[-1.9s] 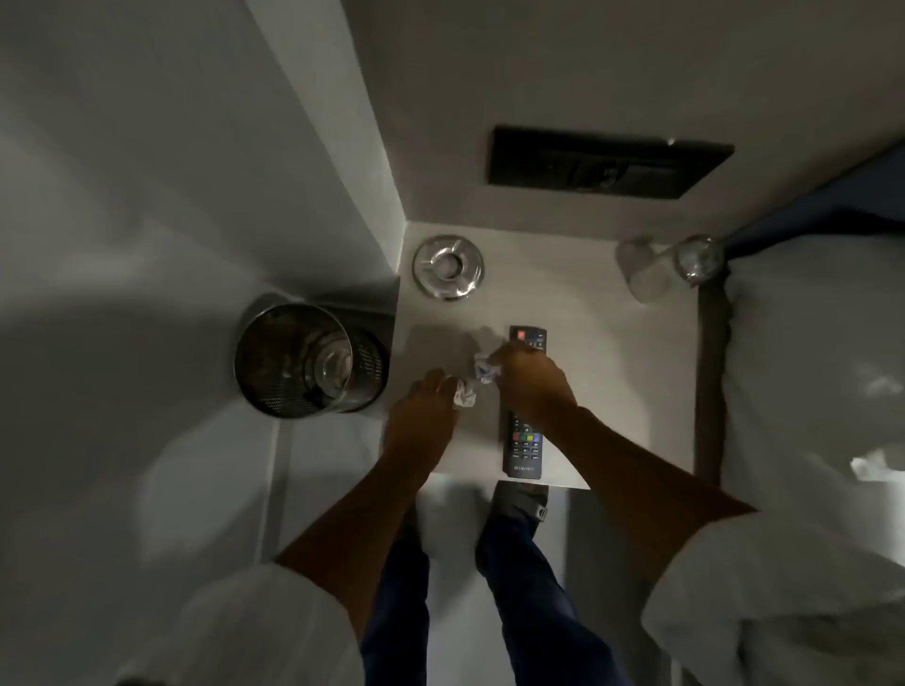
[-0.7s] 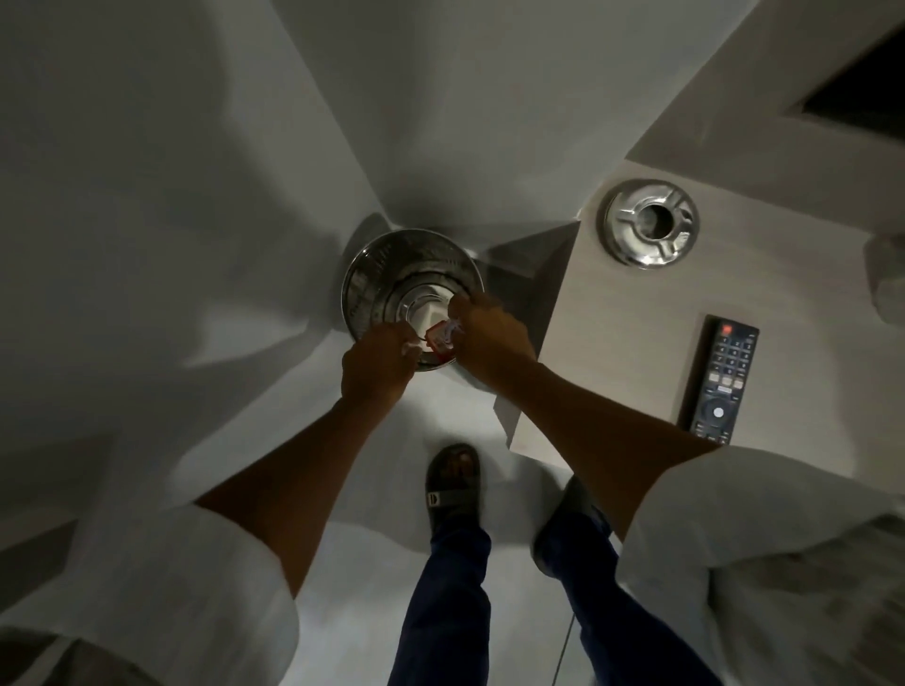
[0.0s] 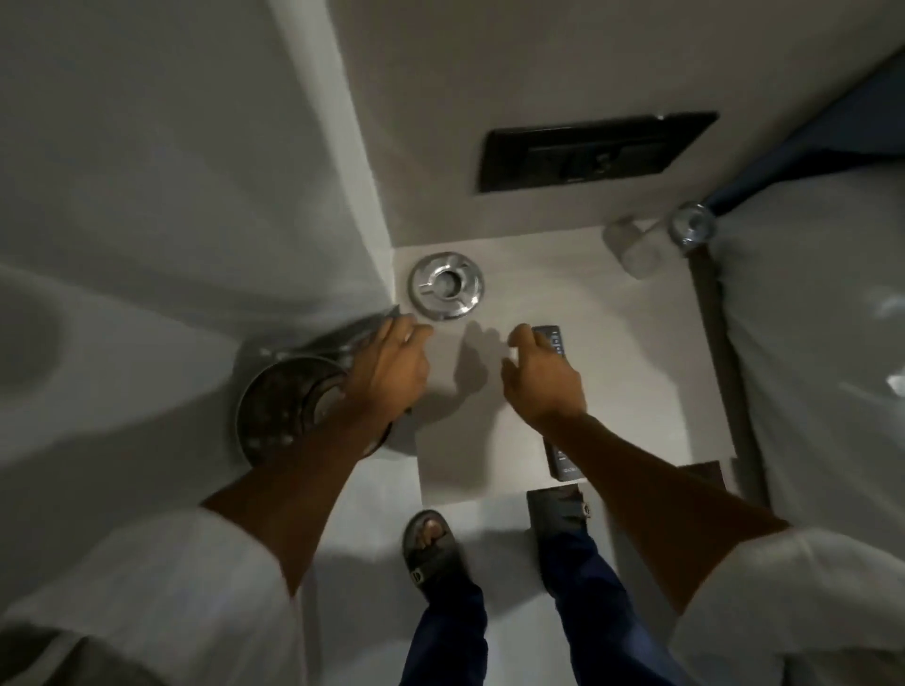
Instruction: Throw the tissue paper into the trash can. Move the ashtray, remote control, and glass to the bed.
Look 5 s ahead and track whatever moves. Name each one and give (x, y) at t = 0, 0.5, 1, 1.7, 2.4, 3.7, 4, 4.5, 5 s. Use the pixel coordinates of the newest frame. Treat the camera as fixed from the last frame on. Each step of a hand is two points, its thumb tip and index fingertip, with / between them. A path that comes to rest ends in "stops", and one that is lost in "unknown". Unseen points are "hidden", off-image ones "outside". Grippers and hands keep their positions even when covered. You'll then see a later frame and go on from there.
round steel ashtray: (445, 286) (453, 291) (584, 425) outside outside stops
black remote control: (557, 402) (551, 396) (700, 461) outside outside stops
clear drinking glass: (667, 242) (667, 242) (667, 242) (667, 242) (667, 242) (693, 354) (884, 428) outside outside
left hand: (416, 357)/(425, 330) (477, 326)/(468, 272) (610, 476)/(606, 397) outside (824, 427)/(842, 379) (773, 352)/(749, 320) outside outside (818, 546)/(806, 501)
right hand: (506, 359)/(511, 339) (542, 424)/(564, 381) (665, 481)/(714, 449) outside outside (813, 376)/(800, 374) outside outside outside

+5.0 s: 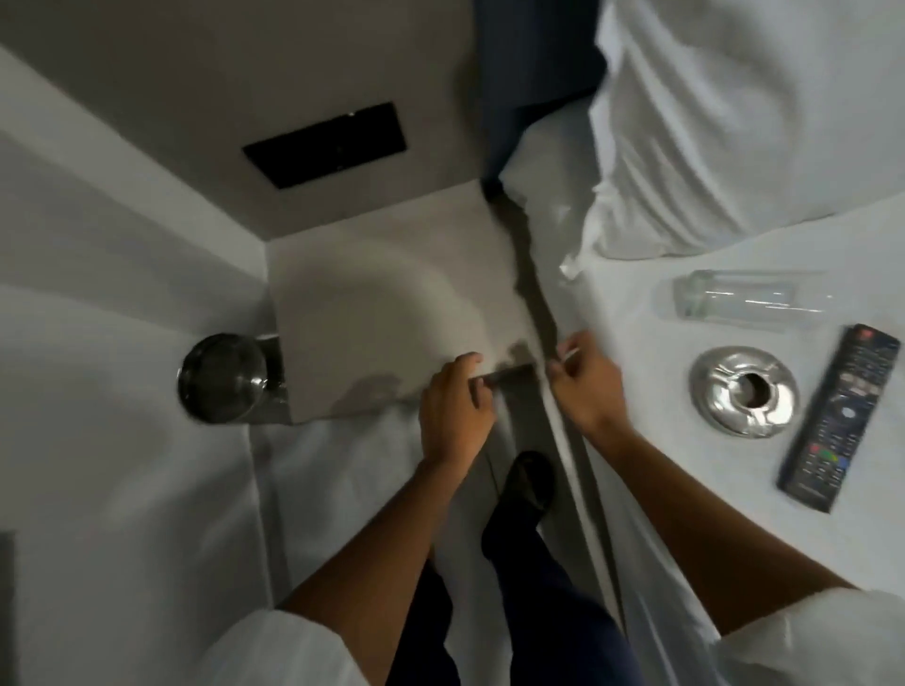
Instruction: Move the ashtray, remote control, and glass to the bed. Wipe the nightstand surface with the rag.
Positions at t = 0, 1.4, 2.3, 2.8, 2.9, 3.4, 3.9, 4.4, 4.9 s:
blue rag: hidden outside (438, 343) (445, 331) (455, 335) (406, 346) (480, 320) (479, 323) (415, 302)
left hand: (477, 386)/(479, 360) outside (418, 366)/(409, 336) (350, 365)/(343, 343) (351, 370)/(338, 342) (350, 372)/(336, 340) (350, 372)/(336, 340) (349, 372)/(334, 339) (345, 356)/(325, 328)
right hand: (552, 365)/(558, 362) outside (455, 345)/(459, 310) (413, 361)/(427, 324) (425, 367)/(441, 328) (375, 370)/(389, 338) (455, 331)/(470, 300) (455, 336)/(479, 307) (395, 324)/(405, 289)

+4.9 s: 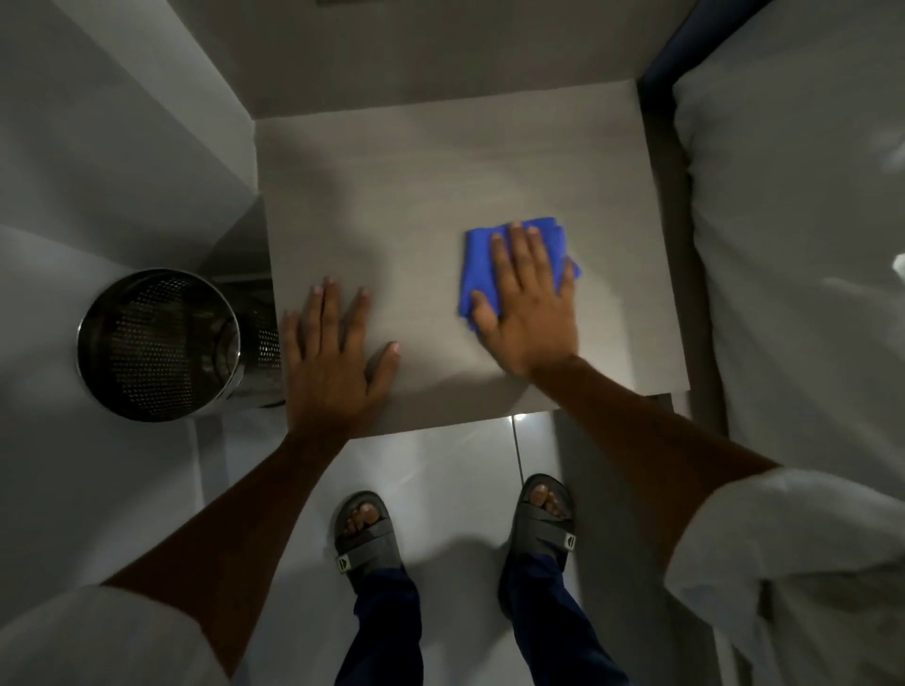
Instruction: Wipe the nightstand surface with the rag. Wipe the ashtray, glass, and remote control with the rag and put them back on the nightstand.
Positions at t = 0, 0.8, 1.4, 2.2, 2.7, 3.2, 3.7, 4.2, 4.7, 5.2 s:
blue rag: (516, 269) (512, 201) (501, 126) (308, 176) (355, 357) (635, 321) (476, 336) (386, 431) (720, 488) outside
left hand: (388, 343)/(356, 289) (390, 344)/(358, 292) (396, 348)/(361, 291) (341, 362)/(314, 317) (297, 429)/(270, 391) (376, 420)/(363, 368) (375, 409)/(370, 365) (381, 404)/(375, 397) (704, 447)/(706, 419) outside
right hand: (478, 299)/(498, 243) (486, 241)/(495, 192) (463, 152)/(483, 102) (281, 216)/(285, 161) (331, 404)/(338, 347) (592, 339)/(632, 302) (434, 364)/(464, 311) (414, 412)/(409, 375) (735, 490)/(724, 449) outside

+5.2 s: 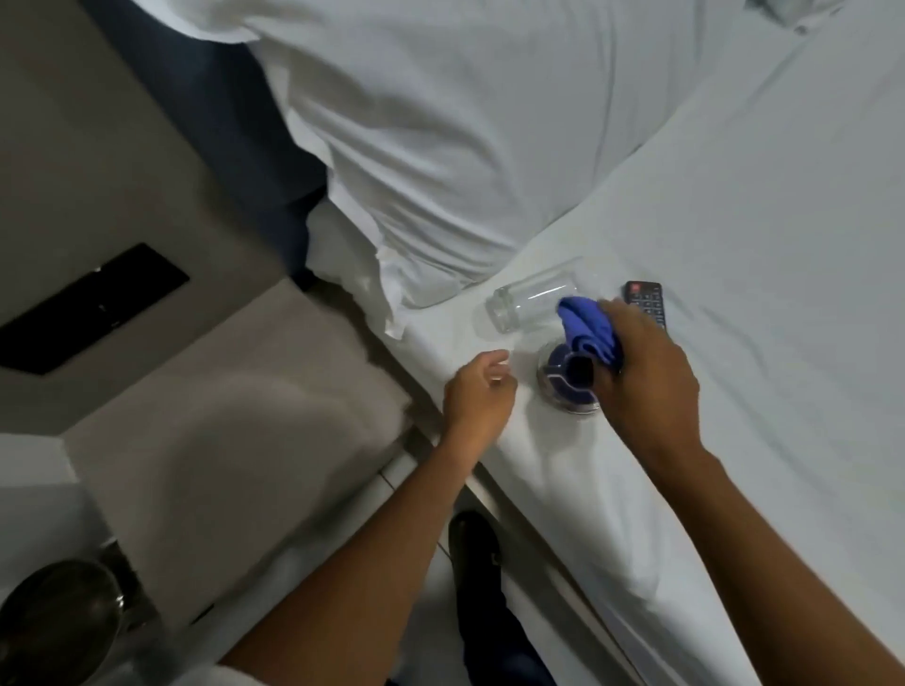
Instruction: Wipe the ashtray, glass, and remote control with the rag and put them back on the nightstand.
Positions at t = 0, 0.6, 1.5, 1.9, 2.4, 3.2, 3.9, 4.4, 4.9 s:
round steel ashtray: (571, 376) (440, 423) (237, 496) (175, 487) (115, 478) (106, 443) stops
clear drinking glass: (537, 297) (537, 297) (537, 297) (537, 297) (537, 297) (537, 297) (570, 280) (467, 356) (244, 448)
blue rag: (590, 331) (523, 385) (278, 498) (170, 539) (167, 478) (274, 469) (621, 348) (505, 345) (250, 459)
left hand: (508, 377)/(508, 354) (496, 401)/(488, 365) (208, 540)/(190, 502) (163, 559)/(160, 525) (96, 503)/(82, 480) (203, 454)/(203, 435) (571, 305)/(562, 259) (466, 349)/(449, 332) (190, 433)/(253, 424)
right hand: (597, 358)/(589, 313) (515, 426)/(497, 377) (302, 529)/(264, 495) (181, 586)/(138, 549) (179, 489)/(158, 466) (280, 455)/(279, 447) (624, 343)/(653, 326) (503, 350)/(504, 312) (264, 476)/(226, 424)

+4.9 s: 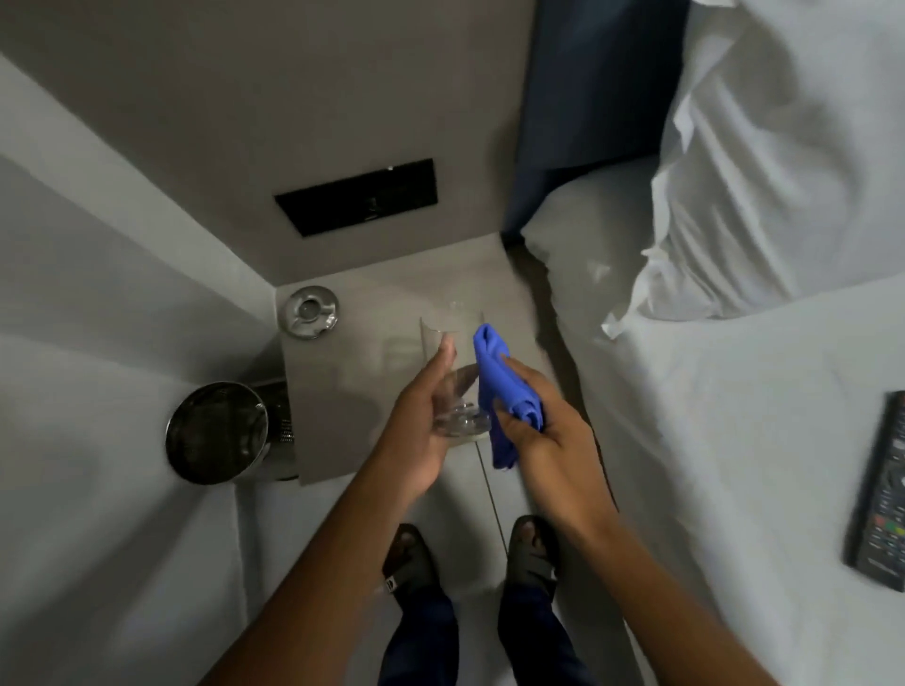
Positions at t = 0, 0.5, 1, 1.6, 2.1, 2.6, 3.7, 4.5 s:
clear drinking glass: (455, 373) (334, 359) (309, 396) (331, 396) (415, 331) (465, 250) stops
blue rag: (503, 392) (349, 395) (324, 398) (345, 393) (447, 323) (549, 295) (567, 375) outside
left hand: (451, 343)/(484, 358) (326, 366)/(359, 373) (265, 392)/(312, 402) (303, 392)/(321, 388) (414, 309)/(431, 327) (481, 265)/(459, 239) (555, 369)/(540, 331) outside/(886, 457)
right hand: (507, 412)/(498, 352) (360, 450)/(343, 375) (333, 431)/(323, 365) (358, 393)/(328, 351) (447, 357)/(442, 289) (552, 303)/(547, 258) (562, 364)/(592, 353) outside

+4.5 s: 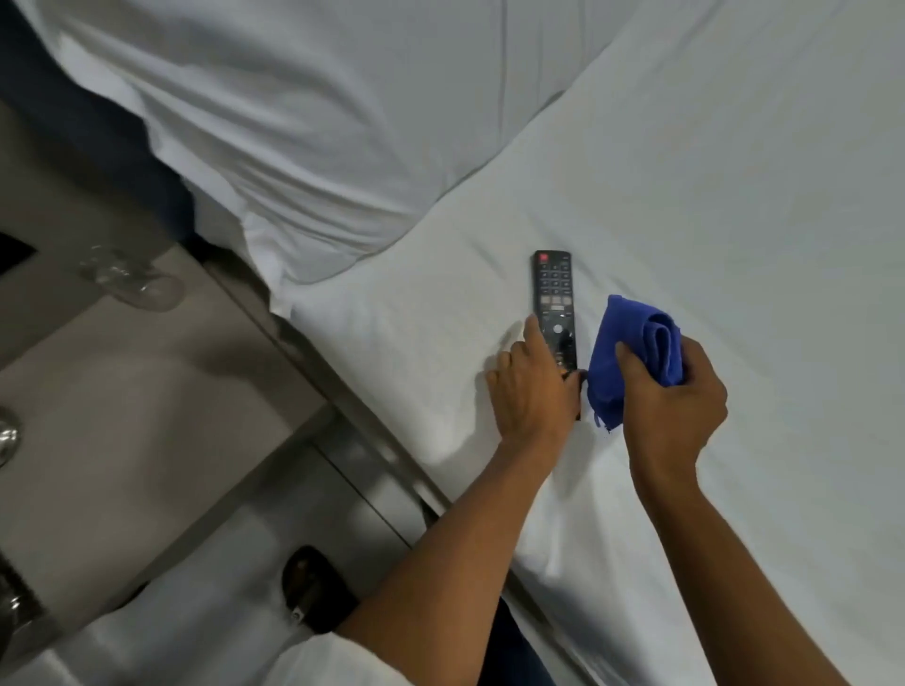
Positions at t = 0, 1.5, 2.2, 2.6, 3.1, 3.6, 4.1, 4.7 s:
black remote control: (557, 332) (80, 532) (17, 600) (18, 570) (127, 448) (162, 427) (171, 406) (171, 406)
blue rag: (632, 356) (215, 509) outside outside (152, 439) (185, 407) outside outside
left hand: (581, 369)/(530, 317) (129, 510)/(145, 483) (20, 580)/(60, 557) outside (142, 450)/(109, 444) (170, 432)/(123, 433) outside outside
right hand: (628, 351)/(643, 343) (218, 500)/(187, 489) (34, 642)/outside (18, 669)/outside (149, 411)/(138, 405) (171, 390)/(198, 364) outside outside

